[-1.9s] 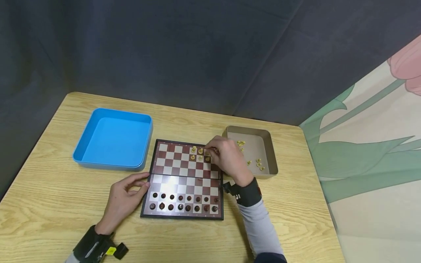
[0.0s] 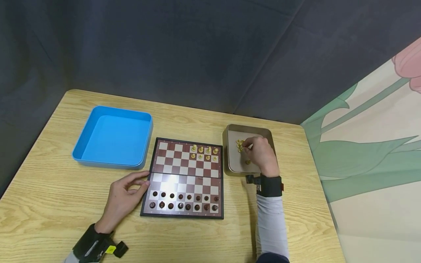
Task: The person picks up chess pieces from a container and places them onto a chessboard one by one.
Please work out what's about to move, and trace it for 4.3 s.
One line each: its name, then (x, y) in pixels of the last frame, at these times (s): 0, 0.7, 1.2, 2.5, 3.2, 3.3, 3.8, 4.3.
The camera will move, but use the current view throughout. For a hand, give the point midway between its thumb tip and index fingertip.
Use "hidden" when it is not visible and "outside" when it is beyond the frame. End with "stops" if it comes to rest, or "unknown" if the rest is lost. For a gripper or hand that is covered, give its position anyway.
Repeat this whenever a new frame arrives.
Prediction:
tall gold chess piece: (241, 148) (241, 146) (238, 141) (195, 139) (187, 145) stops
right hand: (248, 149) (249, 147) (245, 138) (201, 136) (192, 143) stops

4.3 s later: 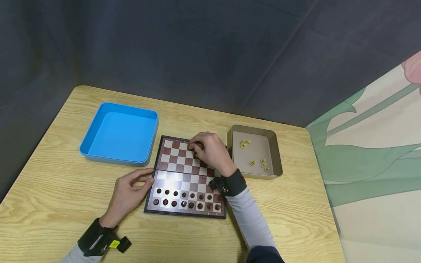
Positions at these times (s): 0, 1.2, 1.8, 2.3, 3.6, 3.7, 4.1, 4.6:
right hand: (195, 144) (213, 140) (243, 141) (260, 152) (273, 169) stops

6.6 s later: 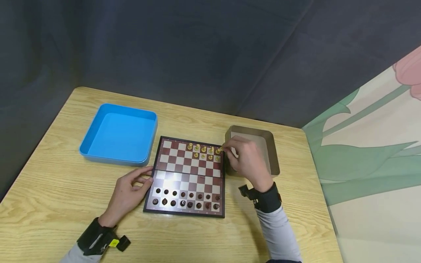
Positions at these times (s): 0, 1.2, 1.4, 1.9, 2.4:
small gold chess pawn: (222, 150) (190, 153) (189, 153) (189, 154) hidden
right hand: (229, 149) (195, 151) (194, 152) (193, 154) unknown

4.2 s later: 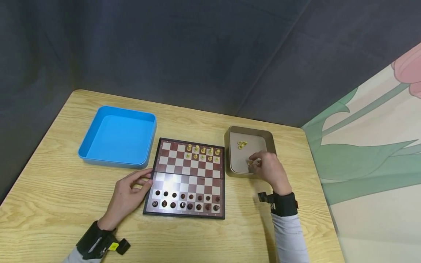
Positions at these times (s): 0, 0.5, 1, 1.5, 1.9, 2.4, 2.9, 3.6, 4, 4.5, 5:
gold chess piece: (250, 162) (249, 162) (250, 162) (249, 158) (237, 148) (212, 144) (198, 140) (184, 144) (182, 147) stops
right hand: (256, 163) (257, 163) (257, 164) (256, 157) (242, 147) (218, 142) (203, 139) (189, 141) (186, 144) stops

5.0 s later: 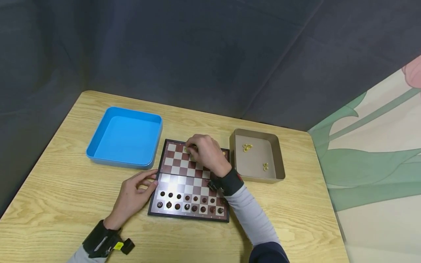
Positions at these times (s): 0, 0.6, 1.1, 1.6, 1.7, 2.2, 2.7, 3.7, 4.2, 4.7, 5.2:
small gold chess pawn: (265, 169) (265, 169) (265, 169) (265, 169) (265, 169) (265, 169) (266, 169) (260, 161) (258, 157) (236, 150) (212, 149)
right hand: (191, 148) (199, 145) (230, 141) (256, 149) (260, 151) (272, 165) (272, 168) unknown

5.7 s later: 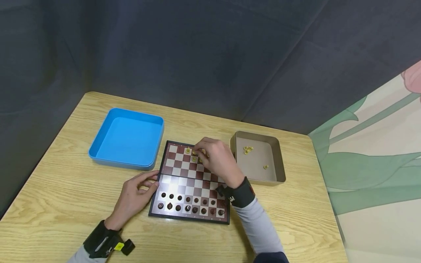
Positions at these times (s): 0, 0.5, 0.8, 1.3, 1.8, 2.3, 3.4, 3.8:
small gold chess pawn: (193, 153) (187, 157) stops
right hand: (199, 151) (193, 155) (192, 156) (193, 156) (201, 152) (225, 143) (256, 143) (259, 147)

